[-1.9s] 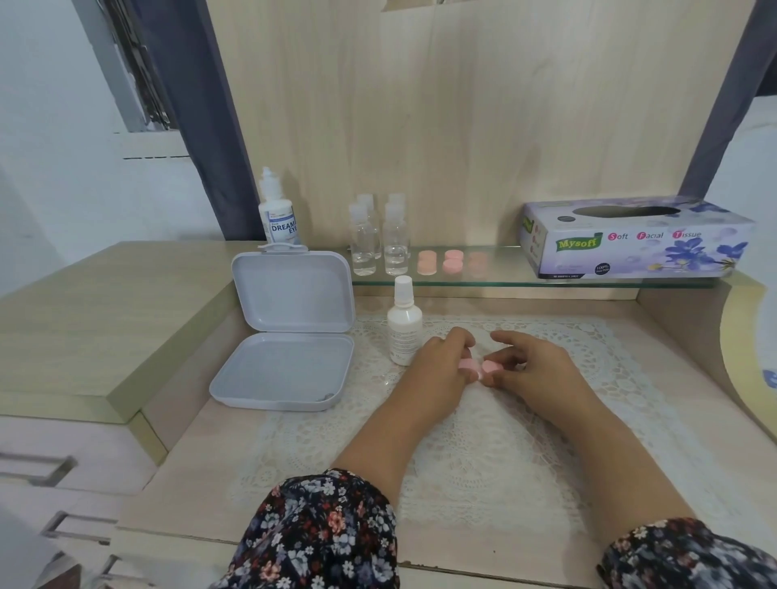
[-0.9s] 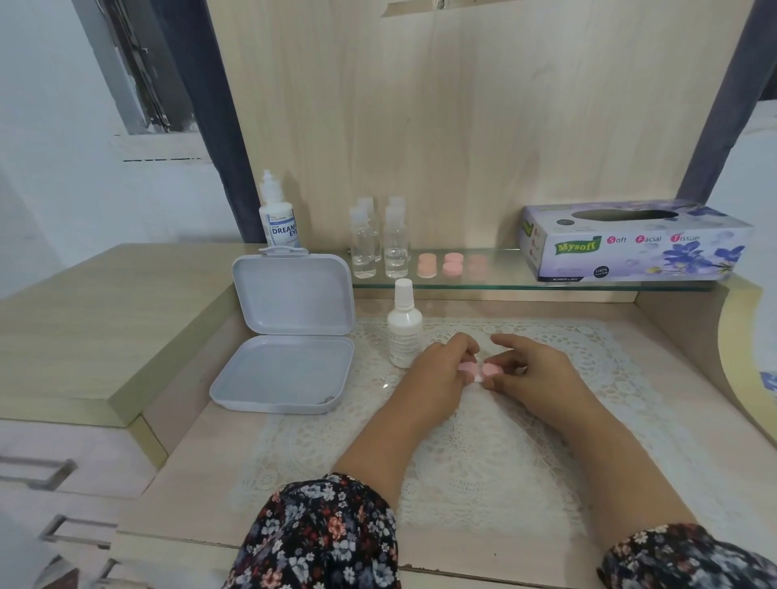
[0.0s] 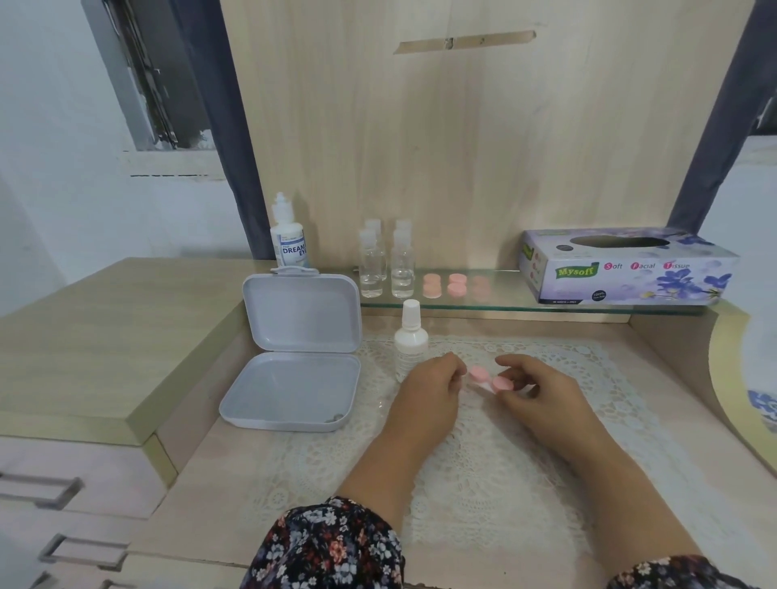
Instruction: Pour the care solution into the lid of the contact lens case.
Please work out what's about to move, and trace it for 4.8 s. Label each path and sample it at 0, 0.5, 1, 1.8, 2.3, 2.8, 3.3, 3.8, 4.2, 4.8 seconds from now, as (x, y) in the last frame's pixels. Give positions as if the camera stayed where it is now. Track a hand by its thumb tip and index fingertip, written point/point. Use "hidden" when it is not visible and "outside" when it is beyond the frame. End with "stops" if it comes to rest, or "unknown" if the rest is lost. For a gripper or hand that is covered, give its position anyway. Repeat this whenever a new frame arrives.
pink contact lens case: (489, 379) (512, 316) (506, 280) (505, 282) (508, 279) stops
left hand: (453, 374)/(463, 370) (459, 369)/(460, 374) (455, 367)/(455, 372) (455, 357)/(458, 354) (479, 325)/(490, 275) (488, 332)/(491, 277) (470, 328)/(457, 273) (457, 325)/(442, 269) (455, 323)/(442, 269) (439, 355)/(408, 327)
right hand: (502, 389)/(493, 360) (512, 328)/(516, 301) (507, 289)/(515, 285) (522, 300)/(514, 284) (524, 323)/(503, 284) (528, 322)/(504, 284) (501, 321)/(475, 280) (506, 321)/(478, 281) (514, 323)/(484, 285) (517, 366)/(503, 346)

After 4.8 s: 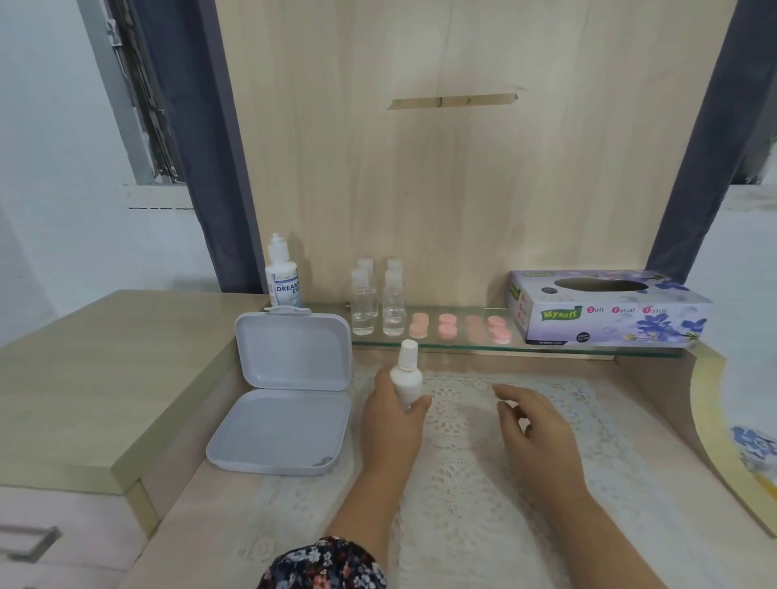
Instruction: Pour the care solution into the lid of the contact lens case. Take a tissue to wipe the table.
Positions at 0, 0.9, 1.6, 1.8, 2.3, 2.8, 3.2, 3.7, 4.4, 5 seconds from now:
white care solution bottle: (406, 383) (454, 407) (352, 277) (317, 247) (332, 288) stops
left hand: (429, 394)/(399, 365) (459, 425)/(456, 382) (375, 280)/(350, 259) (334, 250)/(308, 232) (334, 287)/(323, 271) (341, 296)/(322, 276) (342, 250)/(340, 230) (521, 310)/(527, 288) (537, 313)/(547, 288) (538, 313)/(546, 288)
right hand: (505, 406)/(492, 386) (497, 393)/(493, 387) (440, 337)/(427, 320) (415, 313)/(402, 273) (413, 312)/(393, 265) (414, 314)/(396, 263) (459, 309)/(445, 266) (582, 290)/(586, 297) (569, 288)/(587, 293) (561, 287)/(586, 289)

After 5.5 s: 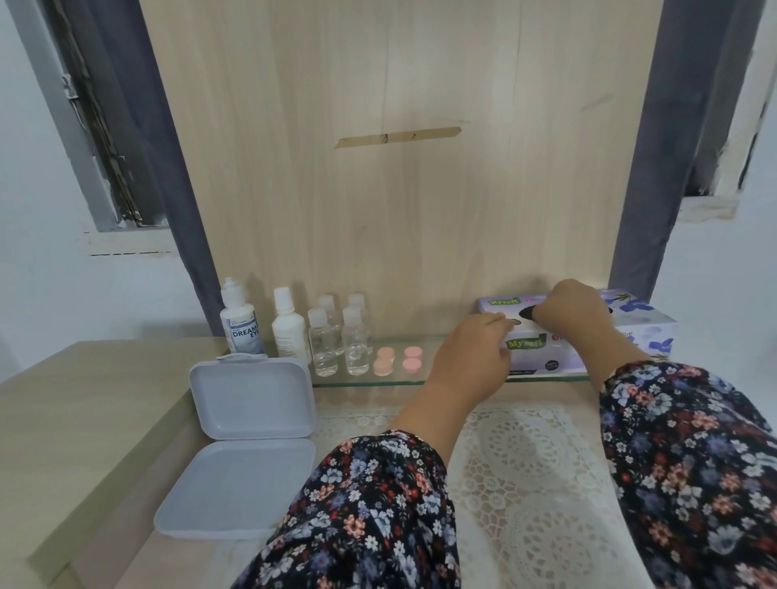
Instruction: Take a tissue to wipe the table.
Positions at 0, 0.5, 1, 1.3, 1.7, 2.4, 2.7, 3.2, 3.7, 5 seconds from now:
white tissue: hidden hidden (542, 302) (562, 246) (507, 369) (436, 462) (376, 439) (395, 455) (445, 503) (366, 495)
left hand: (500, 343)/(509, 315) (499, 342)/(506, 316) (500, 342)/(508, 316) (500, 342)/(508, 317) (460, 341)/(473, 347) (441, 474)/(455, 441) (404, 449)/(396, 422) (439, 478)/(430, 443) (516, 557)/(486, 489) (428, 518)/(402, 469)
right hand: (538, 312)/(554, 316) (538, 311)/(552, 316) (538, 288)/(556, 292) (598, 226)/(580, 255) (524, 335)/(528, 367) (514, 443)/(508, 435) (514, 442)/(504, 434) (526, 440)/(515, 434) (522, 441)/(510, 436) (521, 443)/(509, 438)

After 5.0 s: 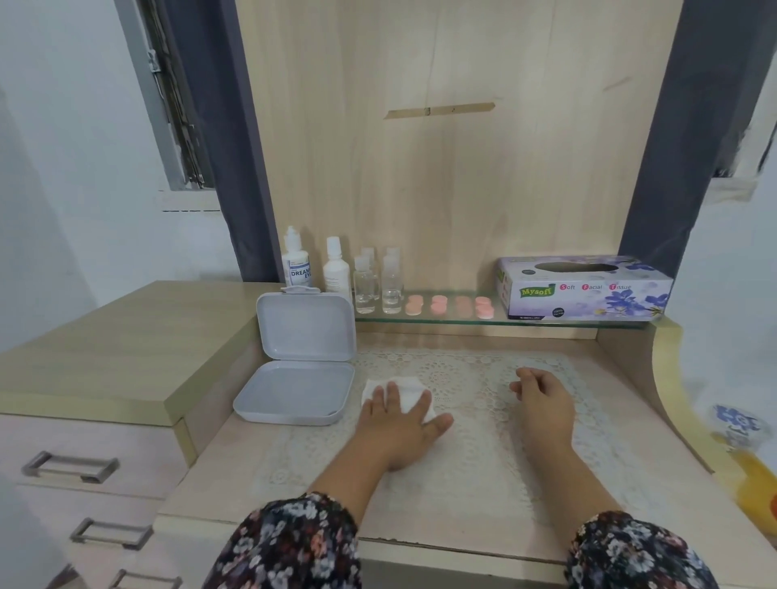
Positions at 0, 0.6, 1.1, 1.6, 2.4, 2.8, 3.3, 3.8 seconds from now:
white tissue: (398, 398) (486, 422) (397, 385) (482, 436) (151, 501) outside outside outside
left hand: (447, 417)/(426, 388) (521, 467)/(523, 429) (440, 405)/(430, 380) (497, 470)/(506, 450) (182, 489)/(173, 482) outside outside outside
right hand: (527, 371)/(517, 368) (537, 368)/(526, 369) (536, 371)/(524, 367) (523, 374)/(515, 380) (219, 472)/(217, 467) outside outside outside

